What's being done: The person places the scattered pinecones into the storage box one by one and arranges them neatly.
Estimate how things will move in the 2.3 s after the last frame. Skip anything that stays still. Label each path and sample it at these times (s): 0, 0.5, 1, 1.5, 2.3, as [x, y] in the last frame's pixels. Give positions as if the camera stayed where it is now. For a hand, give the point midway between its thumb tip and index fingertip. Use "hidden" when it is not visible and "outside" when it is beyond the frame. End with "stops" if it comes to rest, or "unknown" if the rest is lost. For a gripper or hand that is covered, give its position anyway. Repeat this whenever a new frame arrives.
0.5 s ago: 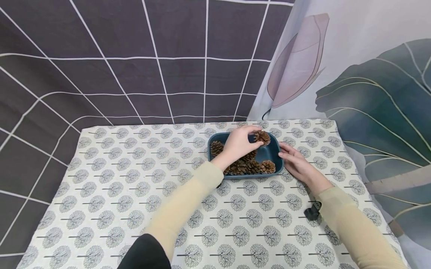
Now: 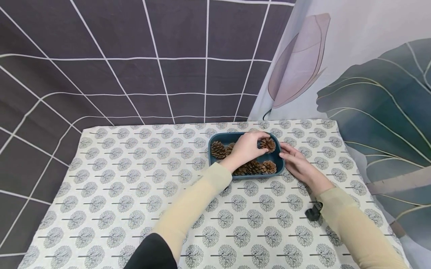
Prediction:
brown pinecone: [268, 144] [267, 149] [265, 151] stops
left hand: [273, 143] [273, 148] [271, 151] [270, 152] [273, 148]

